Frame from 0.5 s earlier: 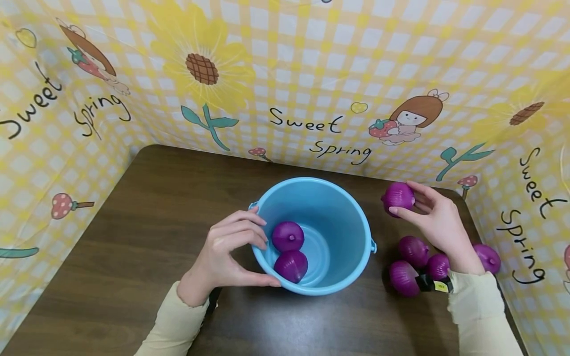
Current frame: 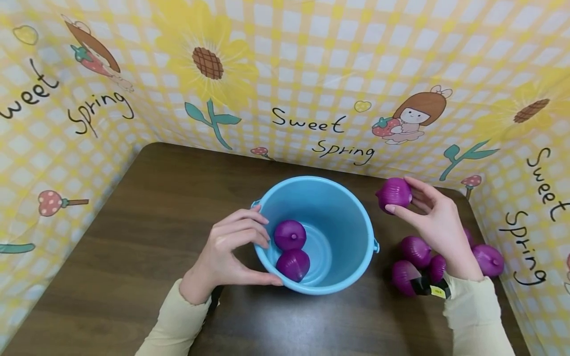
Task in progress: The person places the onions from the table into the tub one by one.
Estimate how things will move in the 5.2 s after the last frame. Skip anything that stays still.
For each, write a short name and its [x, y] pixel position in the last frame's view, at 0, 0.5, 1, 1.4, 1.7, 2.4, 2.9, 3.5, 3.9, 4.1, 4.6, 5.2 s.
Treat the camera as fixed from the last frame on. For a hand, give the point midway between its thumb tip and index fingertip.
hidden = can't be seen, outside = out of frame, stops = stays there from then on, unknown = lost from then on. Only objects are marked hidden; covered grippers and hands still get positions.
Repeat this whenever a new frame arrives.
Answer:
purple onion: [395, 196] [391, 193] [388, 194] [381, 198] [377, 201] [359, 209] [348, 214] [331, 223] [320, 247] stops
right hand: [386, 191] [384, 190] [382, 192] [376, 196] [371, 201] [352, 207] [339, 212] [334, 210] [337, 210] [341, 209] [354, 207] [368, 206]

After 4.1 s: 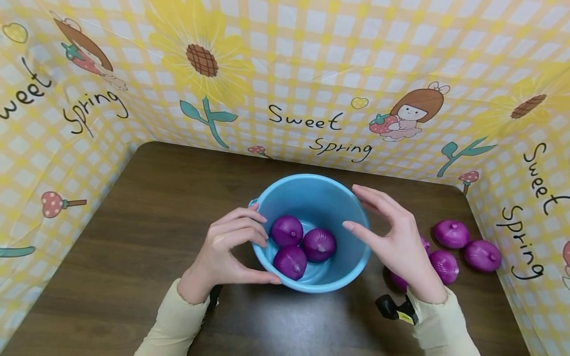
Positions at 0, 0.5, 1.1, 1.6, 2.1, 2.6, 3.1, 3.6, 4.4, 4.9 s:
right hand: [339, 206] [353, 204] [366, 203] [376, 204] [382, 204] [388, 206] [393, 207] [397, 209] [399, 216] [400, 219]

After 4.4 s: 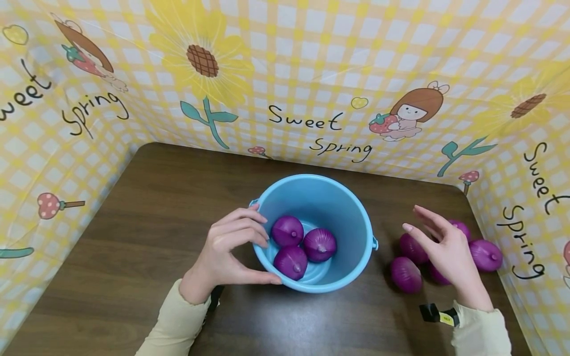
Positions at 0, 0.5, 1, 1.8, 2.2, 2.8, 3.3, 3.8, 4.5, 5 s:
purple onion: [413, 248] [413, 248] [413, 248] [413, 248] [413, 248] [413, 246] [413, 241] [411, 239] [412, 233] [410, 231]
right hand: [399, 216] [401, 219] [404, 225] [403, 230] [401, 233] [397, 238] [398, 231] [394, 228] [398, 221] [397, 219]

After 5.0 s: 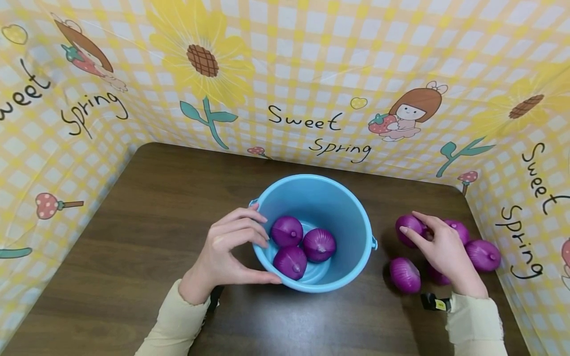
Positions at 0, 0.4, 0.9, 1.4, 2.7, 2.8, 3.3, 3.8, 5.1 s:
purple onion: [410, 230] [408, 228] [402, 224] [400, 220] [404, 205] [404, 203] [401, 201] [391, 203] [369, 212]
right hand: [396, 219] [393, 217] [387, 213] [386, 210] [392, 201] [393, 200] [388, 198] [379, 200] [358, 208]

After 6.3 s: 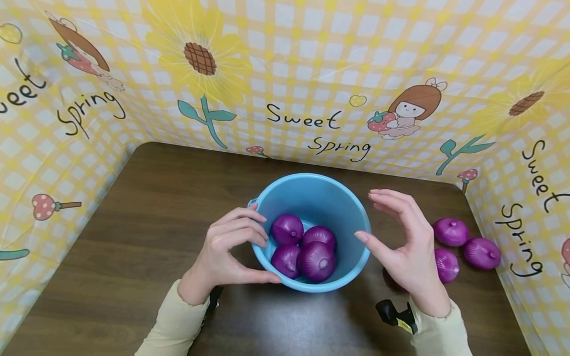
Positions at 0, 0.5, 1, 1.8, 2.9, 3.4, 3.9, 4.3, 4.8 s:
right hand: [353, 211] [356, 210] [359, 212] [368, 214] [380, 219] [385, 222] [390, 225] [394, 232] [392, 244]

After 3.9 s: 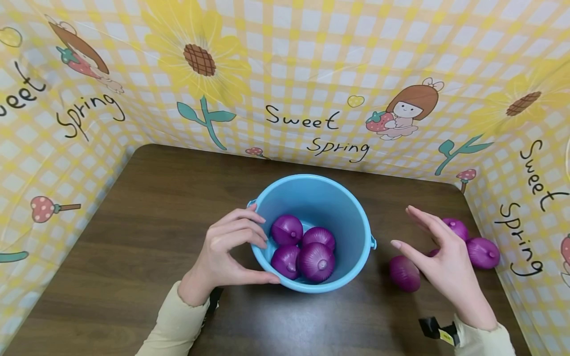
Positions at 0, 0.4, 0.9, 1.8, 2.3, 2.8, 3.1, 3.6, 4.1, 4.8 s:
purple onion: [404, 273] [404, 273] [404, 273] [404, 273] [404, 271] [402, 269] [401, 268] [400, 266] [397, 259] [397, 240]
right hand: [389, 224] [393, 232] [392, 244] [386, 261] [384, 267] [385, 266] [383, 264] [382, 261] [381, 255] [383, 238]

